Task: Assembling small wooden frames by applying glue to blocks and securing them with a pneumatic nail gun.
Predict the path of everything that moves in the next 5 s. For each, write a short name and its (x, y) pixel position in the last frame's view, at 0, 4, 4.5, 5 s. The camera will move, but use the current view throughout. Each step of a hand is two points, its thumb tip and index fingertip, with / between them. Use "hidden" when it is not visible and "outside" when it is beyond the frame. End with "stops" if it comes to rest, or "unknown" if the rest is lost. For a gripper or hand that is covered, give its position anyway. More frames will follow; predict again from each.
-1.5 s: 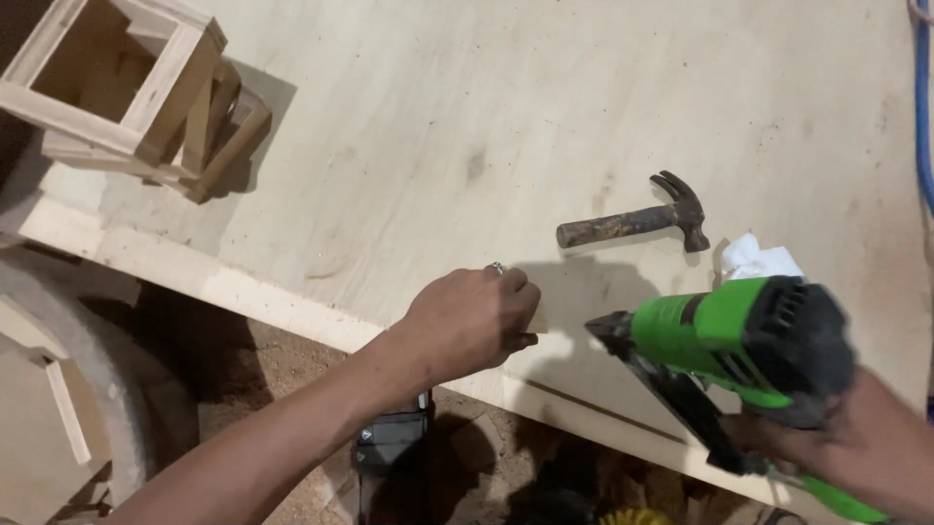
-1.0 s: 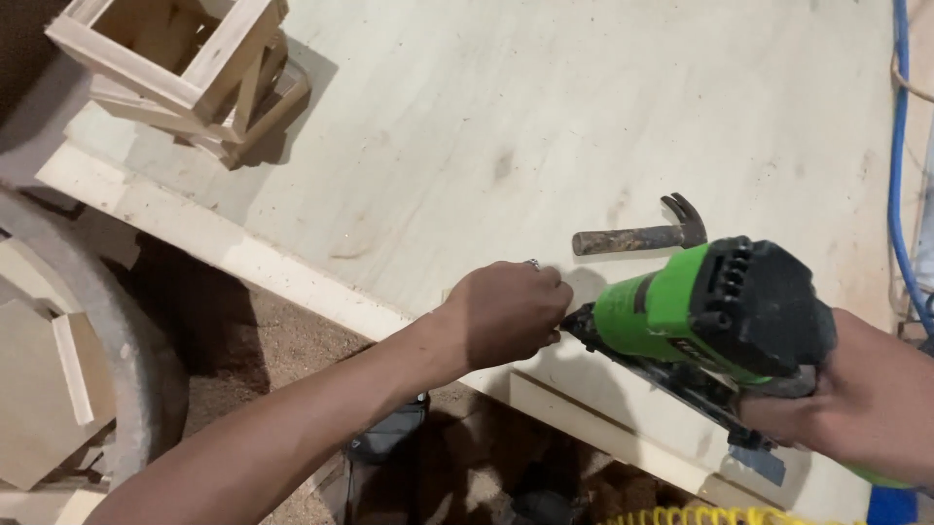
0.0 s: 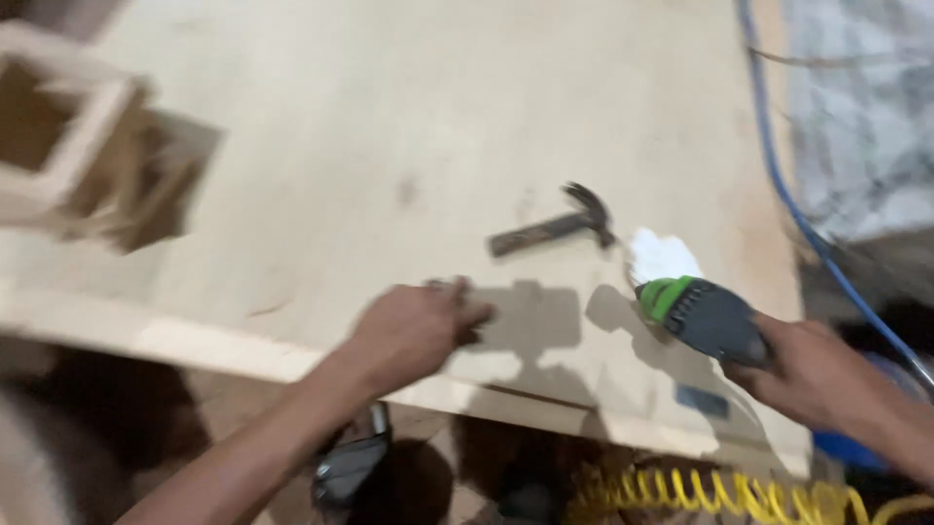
green pneumatic nail gun: (703, 321) hidden (751, 392) (751, 392)
left hand: (483, 336)/(484, 316) outside unknown

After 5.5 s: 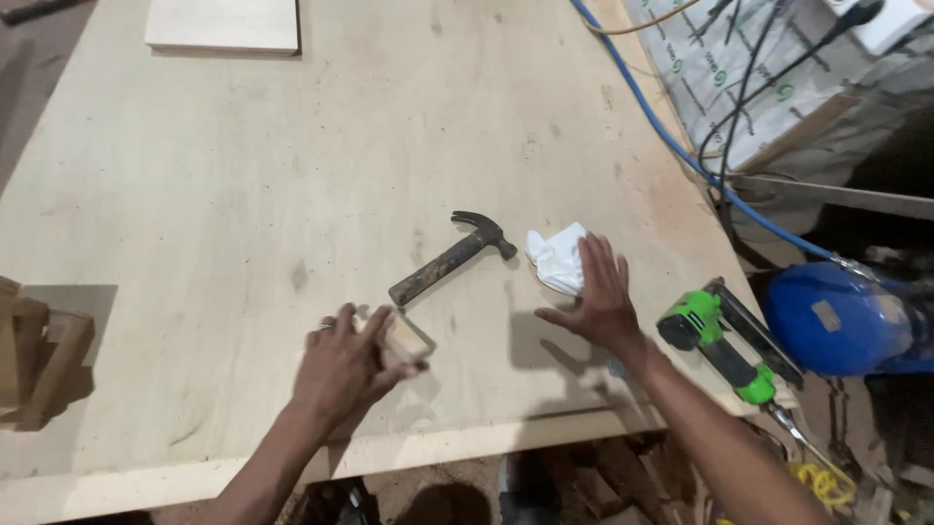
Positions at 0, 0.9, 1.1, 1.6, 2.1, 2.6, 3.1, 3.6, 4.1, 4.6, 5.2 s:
white plastic glue bag: (558, 260) (522, 306) (506, 317) (470, 349) (468, 386) (464, 382) (568, 301) (589, 288) stops
tan plywood block: hidden (347, 390) (344, 392) (392, 405) (407, 426) (407, 426) (351, 398) (386, 389) (439, 356) (375, 342) (418, 371)
pale wooden block: hidden (299, 333) (299, 333) (299, 333) (299, 333) (299, 333) (299, 333) (299, 333) (300, 326) (261, 398) (311, 410)
thin pale wooden block: (403, 335) (344, 291) stops
left hand: (413, 367)/(381, 310) (362, 411)/(357, 366) (337, 400)/(358, 373) (400, 411)/(410, 388) (408, 447)/(409, 427) (404, 447)/(412, 416) (293, 377)/(364, 356) (326, 382)/(383, 348) (321, 345)/(279, 317) (228, 389)/(291, 369) (334, 420)/(318, 387)
right hand: (539, 318)/(579, 246) (494, 341)/(474, 322) (493, 343)/(470, 325) (448, 384)/(434, 362) (444, 439)/(442, 397) (430, 437)/(436, 391) (519, 330)/(515, 323) (399, 422)/(397, 378) (426, 366)/(431, 365) (368, 351)/(373, 342) (421, 386)/(406, 376)

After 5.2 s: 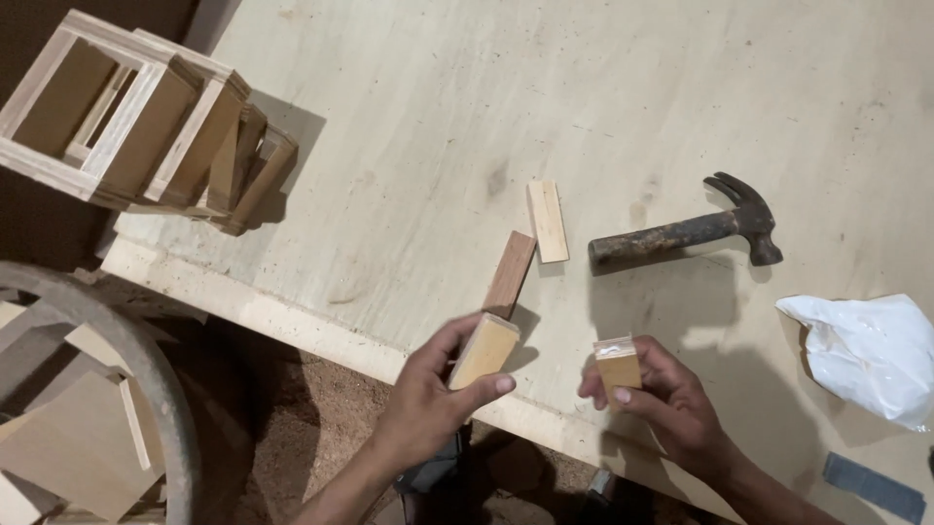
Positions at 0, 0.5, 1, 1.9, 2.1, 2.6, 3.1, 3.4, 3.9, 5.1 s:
tan plywood block: (619, 372) (606, 376) (590, 372) (590, 370) (591, 369) (589, 369) (588, 371) (592, 373) (599, 373) hidden
pale wooden block: (483, 354) (492, 362) (573, 372) (582, 367) (582, 366) (583, 367) (578, 369) (582, 372) stops
left hand: (508, 384)/(496, 330) (507, 372)/(505, 353) (592, 403)/(595, 341) (600, 395)/(605, 341) (597, 395)/(605, 341) (599, 395)/(610, 339) (589, 392)/(608, 343) (596, 395)/(608, 343) (587, 390)/(608, 349) (590, 392)/(584, 362)
right hand: (617, 393)/(598, 367) (624, 396)/(588, 346) (594, 380)/(588, 338) (582, 380)/(591, 337) (582, 381)/(593, 336) (583, 381)/(590, 335) (582, 383)/(590, 337) (593, 380)/(591, 339) (601, 384)/(596, 344) unknown

